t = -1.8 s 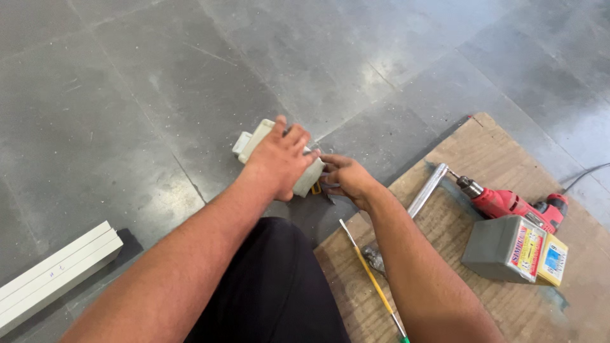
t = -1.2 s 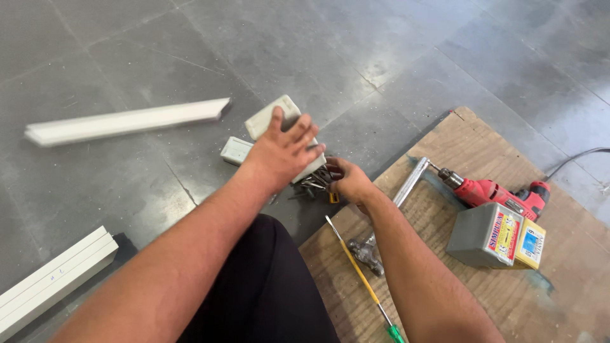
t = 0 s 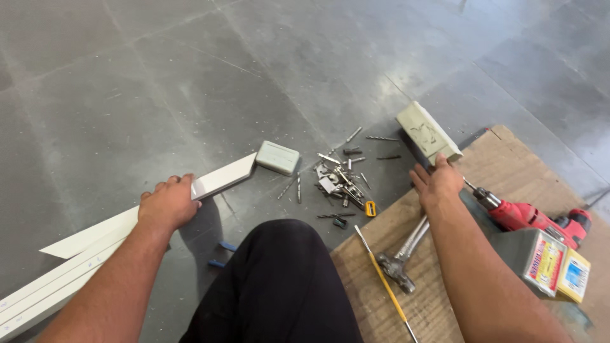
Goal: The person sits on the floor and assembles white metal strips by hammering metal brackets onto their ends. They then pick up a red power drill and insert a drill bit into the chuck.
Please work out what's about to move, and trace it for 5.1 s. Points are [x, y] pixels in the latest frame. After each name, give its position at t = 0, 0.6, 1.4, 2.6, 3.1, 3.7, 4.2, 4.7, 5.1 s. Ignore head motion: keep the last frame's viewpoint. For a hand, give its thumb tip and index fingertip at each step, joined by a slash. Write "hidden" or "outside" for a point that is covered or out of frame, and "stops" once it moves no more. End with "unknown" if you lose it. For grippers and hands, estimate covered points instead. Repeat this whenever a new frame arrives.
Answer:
small metal bracket: hidden hidden hidden hidden hidden [308, 169] [298, 174] stops
white metal strip: [148, 210] [101, 189] [90, 243] stops
left hand: [197, 206]/[189, 178] [83, 225]/[68, 211] [225, 188]/[216, 172] [293, 178]/[289, 168] [301, 181]/[296, 168] [307, 172]/[292, 168] [300, 178]/[284, 173] [291, 173]/[278, 177] [296, 176]/[282, 178]
right hand: [441, 154]/[437, 158] [433, 166]/[449, 166] [325, 206]/[323, 187] [376, 163]/[377, 160] [355, 168]/[355, 167] [361, 162]/[357, 153] [377, 190]/[374, 183] [356, 200]/[348, 186] [351, 215]/[335, 206]

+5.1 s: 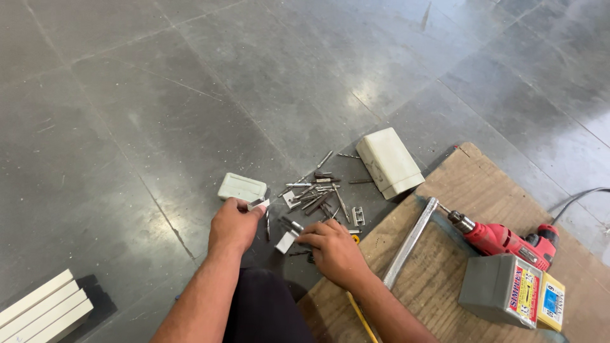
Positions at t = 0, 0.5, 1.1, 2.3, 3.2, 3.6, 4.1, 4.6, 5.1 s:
pile of drill bits and small hardware: [315, 203] [309, 209] [316, 205] [316, 205] [322, 209] [326, 211] [307, 209] stops
ball-peen hammer: [401, 255] [401, 255] [401, 255] [401, 255] [401, 255] [401, 255] [401, 255] [367, 256] [150, 235]
small metal bracket: [258, 204] [263, 207] [264, 210] [262, 221] hidden hidden [180, 172] outside outside
left hand: [261, 207]/[247, 208] [265, 211]/[249, 208] [265, 215]/[251, 211] [264, 211]/[259, 213] [319, 175]/[316, 171] [324, 171]/[326, 170] [189, 175]/[192, 172] outside outside
right hand: [320, 245]/[303, 236] [338, 216]/[319, 205] [353, 206]/[348, 198] [343, 194]/[347, 191] [340, 199]/[345, 185] [344, 193]/[354, 177] [357, 198]/[359, 181] [367, 280]/[344, 272] [109, 245]/[116, 225]

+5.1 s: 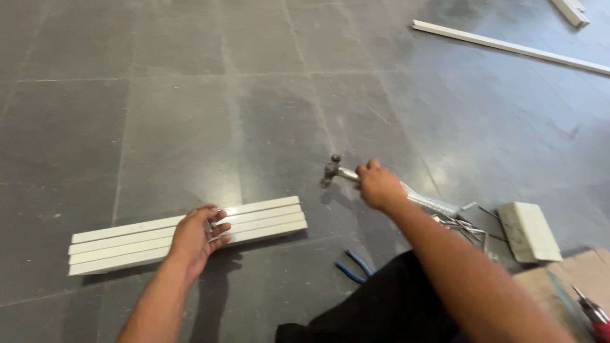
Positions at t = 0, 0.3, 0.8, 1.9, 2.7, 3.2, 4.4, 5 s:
ball-peen hammer: [386, 190] [358, 198] [359, 209] stops
small metal bracket: [210, 229] [245, 225] [304, 218] [260, 222] [267, 226] [266, 219] [236, 204] [226, 196]
white metal strip: hidden hidden hidden hidden hidden hidden [324, 111] [147, 195]
left hand: [210, 213]/[216, 208] [228, 206]/[230, 202] [253, 246]/[242, 193] [264, 228]/[256, 215] [275, 235]/[261, 225] [269, 227]/[259, 215] [239, 213]/[228, 204] [230, 206]/[220, 201]
right hand: [356, 185]/[360, 175] [336, 185]/[340, 172] [310, 207]/[300, 214] [296, 199]/[291, 195] [274, 219]/[260, 206] [279, 204]/[266, 191] [334, 146]/[352, 143] [243, 191]/[238, 178]

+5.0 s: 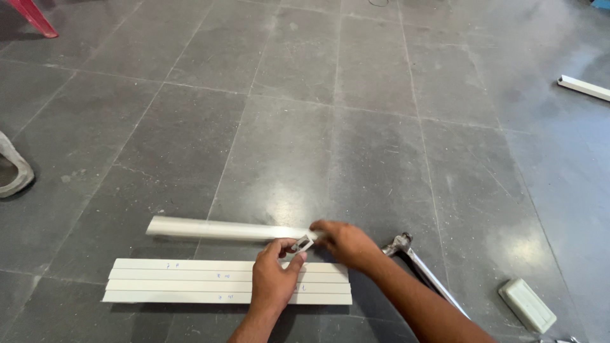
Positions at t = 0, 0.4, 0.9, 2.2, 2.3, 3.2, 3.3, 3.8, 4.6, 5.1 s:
ball-peen hammer: [434, 283] [434, 283] [434, 283] [434, 283] [434, 283] [439, 295] [440, 295] [439, 293] [432, 341] [408, 308]
small metal bracket: [302, 244] [300, 248] [321, 282] [340, 312] [343, 317] [343, 318] [344, 317] [344, 319] [340, 311] [337, 306]
white metal strip: [227, 297] [227, 297] [227, 297] [232, 319] [234, 325] [230, 320] [230, 319] [228, 320] [220, 319] [229, 320]
white metal strip: [238, 232] [226, 266] [237, 267] stops
left hand: [304, 256]/[295, 247] [302, 258]/[293, 247] [322, 293]/[316, 276] [339, 327]/[336, 310] [339, 328]/[337, 310] [344, 330]/[339, 311] [344, 329]/[339, 311] [344, 330]/[341, 313] [341, 331]/[337, 312] [338, 320]/[329, 304]
right hand: [318, 242]/[315, 226] [320, 319]/[316, 251] [372, 290]/[377, 255] [357, 305]/[356, 302] [372, 295]/[372, 288] [403, 263]/[406, 253] [407, 263]/[411, 252] [410, 276]/[419, 260] outside/[373, 311] [373, 288]/[381, 275]

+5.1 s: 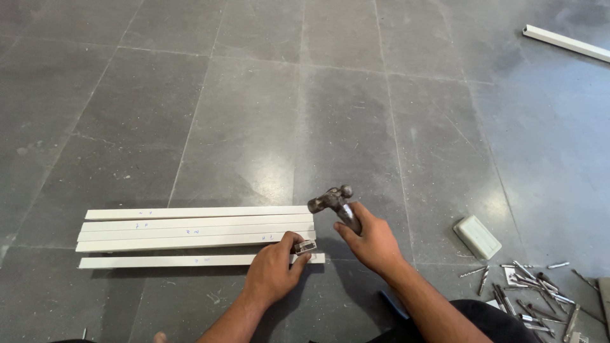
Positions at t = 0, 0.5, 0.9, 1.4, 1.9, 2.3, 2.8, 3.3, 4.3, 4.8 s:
ball-peen hammer: [372, 246] [356, 258] [357, 259] [356, 253] [361, 248] [381, 252] [374, 246] [357, 248] [355, 255] [371, 244]
small metal bracket: [306, 246] [309, 258] [307, 242] [311, 240] [310, 240] [312, 241] [312, 240] [295, 240] [314, 233] [315, 234]
white metal strip: [201, 260] [203, 283] stops
white metal strip: [195, 241] [195, 241] [206, 243] [202, 246] [201, 245] [201, 246] [200, 243] [200, 255] [200, 263] [200, 263]
white metal strip: [196, 232] [196, 232] [196, 232] [196, 232] [196, 232] [196, 232] [196, 232] [196, 232] [208, 231] [209, 233]
left hand: [307, 258]/[298, 245] [311, 266]/[302, 253] [307, 250]/[301, 235] [308, 250]/[305, 234] [309, 251]/[306, 237] [311, 251]/[306, 237] [310, 248]/[307, 233] [296, 249]/[287, 238] [310, 242]/[308, 226] [313, 242]/[311, 229]
right hand: [337, 226]/[346, 216] [318, 237]/[331, 218] [324, 245]/[330, 223] [325, 236]/[330, 222] [330, 231]/[335, 216] [350, 231]/[357, 215] [339, 218]/[350, 205] [319, 225]/[332, 206] [333, 235]/[334, 214] [354, 223]/[351, 200]

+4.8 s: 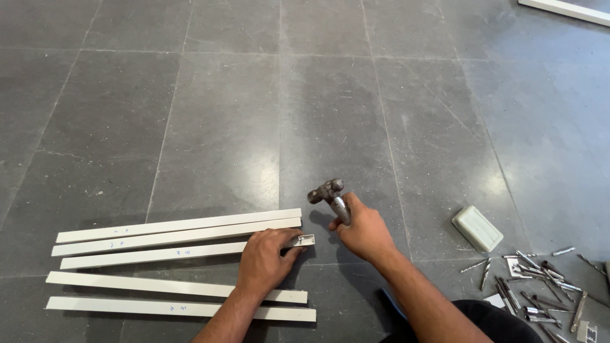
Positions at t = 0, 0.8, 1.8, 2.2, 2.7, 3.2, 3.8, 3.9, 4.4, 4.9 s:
ball-peen hammer: [364, 246] [377, 241] [382, 257] [370, 250] [347, 252] [342, 258] [352, 252] [352, 251] [356, 249] [372, 244]
small metal bracket: [304, 240] [304, 240] [303, 241] [301, 241] [291, 246] [279, 235] [298, 236] stops
white metal strip: [187, 252] [187, 252] [183, 254] [182, 252] [185, 261] [183, 276] stops
left hand: [303, 249]/[299, 235] [304, 249]/[299, 237] [302, 249]/[298, 234] [300, 248]/[295, 232] [291, 253]/[287, 242] [282, 245]/[274, 228] [296, 246]/[292, 230] stops
right hand: [344, 226]/[340, 200] [356, 227]/[349, 200] [335, 239]/[340, 216] [330, 223]/[343, 218] [308, 226]/[319, 210] [303, 227]/[315, 215] [312, 240]/[317, 214] [317, 239]/[317, 215] [332, 233]/[323, 209] [351, 226]/[342, 204]

